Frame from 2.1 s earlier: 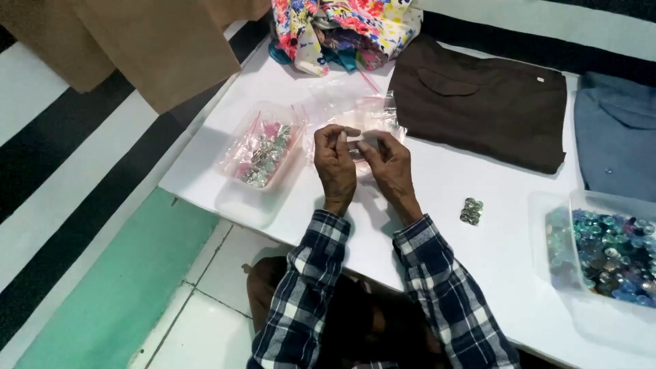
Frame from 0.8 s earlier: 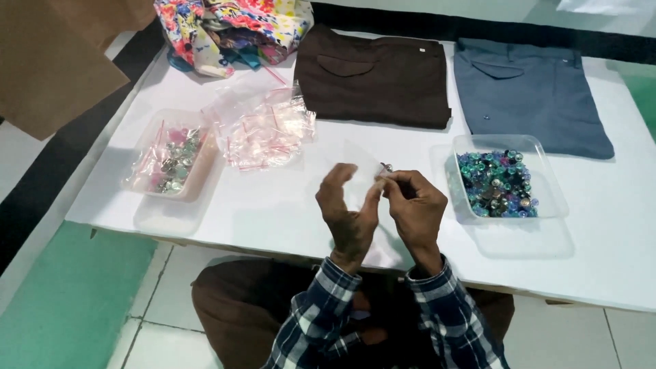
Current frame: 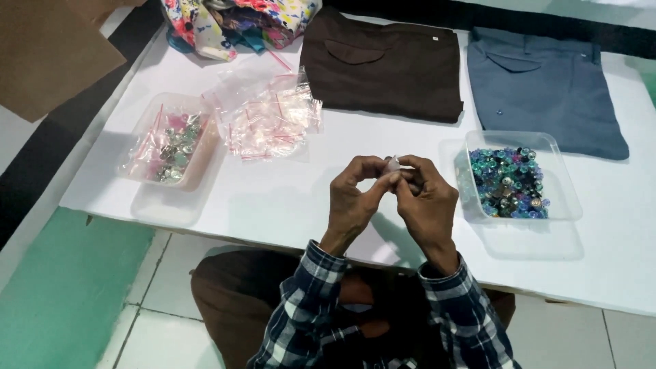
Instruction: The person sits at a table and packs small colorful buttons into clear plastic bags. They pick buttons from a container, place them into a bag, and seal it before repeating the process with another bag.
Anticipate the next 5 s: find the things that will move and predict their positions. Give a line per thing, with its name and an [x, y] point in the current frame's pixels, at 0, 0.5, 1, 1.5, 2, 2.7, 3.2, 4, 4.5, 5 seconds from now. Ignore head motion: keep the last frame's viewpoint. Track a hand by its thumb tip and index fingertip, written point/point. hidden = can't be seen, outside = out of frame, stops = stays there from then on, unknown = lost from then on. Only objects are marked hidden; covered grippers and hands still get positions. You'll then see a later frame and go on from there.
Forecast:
small clear zip bag: [393, 167] [403, 166] [411, 170] [405, 184] [397, 192] [384, 191] [356, 159] [360, 162] [360, 163] [368, 169]
silver metallic button: [395, 180] [395, 180] [395, 180] [395, 180] [395, 180] [395, 180] [395, 180] [394, 181] [403, 185] [382, 157]
left hand: [398, 177]/[389, 166] [387, 170]/[387, 169] [397, 190]/[409, 175] [388, 204]/[405, 195] [376, 206]/[397, 200] [378, 197]/[383, 192] [347, 158]/[351, 158] [350, 164]/[359, 153] [350, 164]/[359, 156] [361, 166]/[371, 153]
right hand: [397, 175]/[397, 160] [404, 181]/[396, 176] [418, 186]/[406, 186] [421, 202]/[406, 202] [418, 206]/[406, 204] [397, 199]/[385, 194] [413, 171]/[407, 156] [393, 184]/[393, 175] [405, 189]/[400, 181] [391, 160]/[381, 150]

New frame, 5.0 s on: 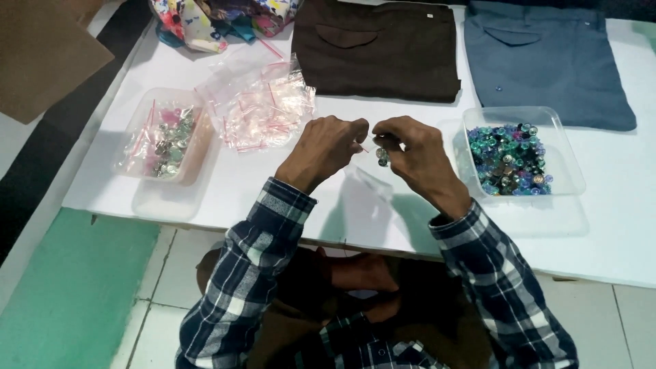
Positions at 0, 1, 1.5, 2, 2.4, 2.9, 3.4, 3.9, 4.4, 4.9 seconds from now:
silver metallic button: [382, 162] [382, 162] [384, 160] [370, 140] hidden hidden hidden hidden hidden hidden
silver metallic button: hidden hidden hidden hidden [394, 144] [398, 147] [368, 131] hidden hidden hidden
silver metallic button: [392, 152] [392, 152] [392, 152] [392, 152] [392, 152] [392, 152] [389, 152] [387, 152] [367, 135] hidden
left hand: [355, 147]/[365, 133] [352, 146]/[355, 141] [344, 146]/[348, 141] [355, 146]/[359, 140] [348, 147]/[354, 139] [351, 146]/[358, 139] [356, 146]/[364, 134] [347, 146]/[355, 136] [353, 147]/[361, 136] [342, 146]/[350, 136]
right hand: [384, 139]/[373, 129] [382, 139]/[379, 130] [386, 160]/[384, 149] [383, 140]/[372, 133] [398, 150]/[393, 138] [400, 153]/[396, 142] [378, 134]/[366, 126] [393, 156]/[388, 149] [370, 137]/[363, 130] [387, 157]/[374, 150]

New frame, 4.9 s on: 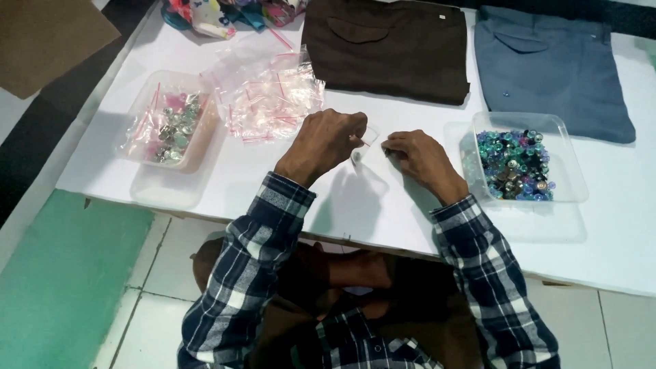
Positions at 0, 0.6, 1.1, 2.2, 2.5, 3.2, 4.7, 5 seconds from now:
small clear zip bag: [363, 145] [372, 145] [373, 148] [373, 146] [375, 146] [385, 145] [363, 124] [364, 124]
silver metallic button: [386, 146] [409, 146] [382, 130] hidden hidden hidden hidden hidden
silver metallic button: [394, 152] [394, 152] hidden [405, 152] [403, 133] hidden hidden hidden
left hand: [354, 142]/[362, 132] [364, 141]/[372, 133] [369, 143]/[377, 133] [364, 143]/[372, 131] [367, 144]/[375, 133] [379, 145]/[380, 132] [368, 115]/[370, 112] [369, 115]/[371, 111]
right hand: [396, 156]/[383, 148] [412, 149]/[407, 139] [384, 136]/[381, 117] [409, 155]/[402, 148] [412, 134]/[401, 121] [392, 141]/[392, 131] [376, 115]/[372, 114] [375, 117]/[373, 114]

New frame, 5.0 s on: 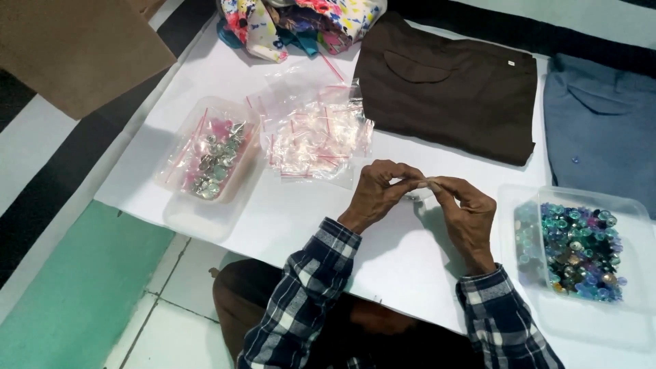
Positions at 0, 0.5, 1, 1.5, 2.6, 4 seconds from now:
small clear zip bag: [418, 191] [408, 185] [385, 189] [291, 180] [224, 136] hidden
left hand: [425, 182]/[429, 180] [413, 175]/[413, 169] [377, 176]/[374, 170] [242, 157]/[228, 145] [217, 124]/[216, 117] [241, 104]/[229, 97]
right hand: [431, 184]/[429, 180] [407, 199]/[411, 178] [397, 201]/[402, 182] [286, 174]/[294, 157] [225, 152]/[232, 142] [302, 150]/[310, 116]

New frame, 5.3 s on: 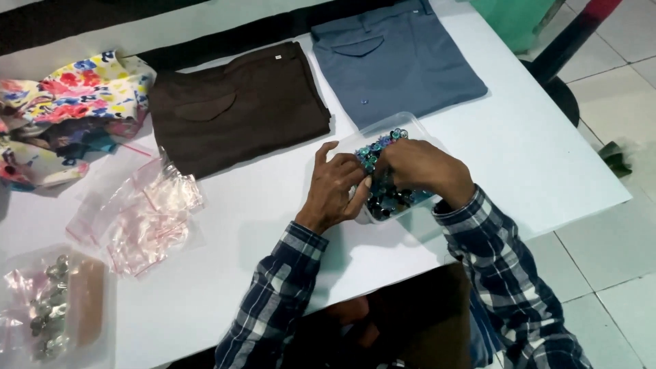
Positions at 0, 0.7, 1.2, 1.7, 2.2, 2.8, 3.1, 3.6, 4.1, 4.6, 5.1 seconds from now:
left hand: [370, 180]/[362, 185] [359, 182]/[355, 186] [348, 174]/[352, 176] [348, 174]/[353, 173] [359, 178]/[361, 182] [355, 177]/[355, 181] [359, 177]/[353, 182] [358, 176]/[353, 182] [362, 180]/[359, 182] [349, 172]/[355, 169] [349, 172]/[356, 169]
right hand: [394, 176]/[387, 175] [389, 182]/[388, 178] [371, 172]/[372, 170] [368, 198]/[364, 189] [379, 172]/[379, 172] [383, 157]/[378, 154] [392, 148]/[388, 148] [384, 168]/[375, 161] [378, 169]/[369, 160] [371, 173]/[363, 168] [398, 156]/[388, 152]

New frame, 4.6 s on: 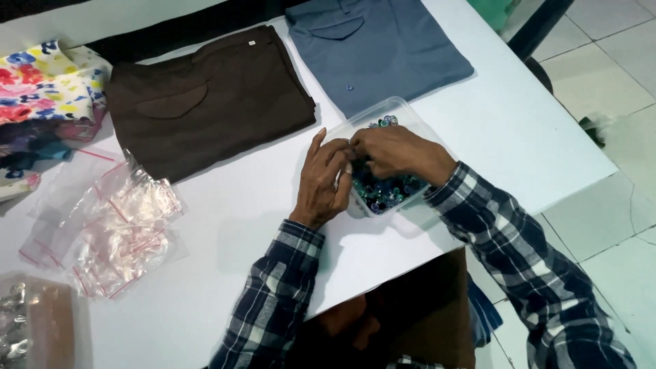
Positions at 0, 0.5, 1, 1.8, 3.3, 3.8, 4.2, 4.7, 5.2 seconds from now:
left hand: [346, 167]/[352, 164] [346, 168]/[353, 163] [361, 177]/[355, 181] [360, 172]/[369, 160] [366, 158]/[373, 142] [366, 162]/[375, 149] [370, 156]/[381, 139] [384, 148]/[390, 142] [384, 146]/[391, 138]
right hand: [368, 167]/[358, 161] [397, 147]/[385, 143] [385, 160]/[375, 157] [408, 156]/[383, 160] [412, 152]/[397, 144] [404, 160]/[399, 151] [406, 150]/[396, 147] [393, 141]/[383, 152] [399, 155]/[383, 146]

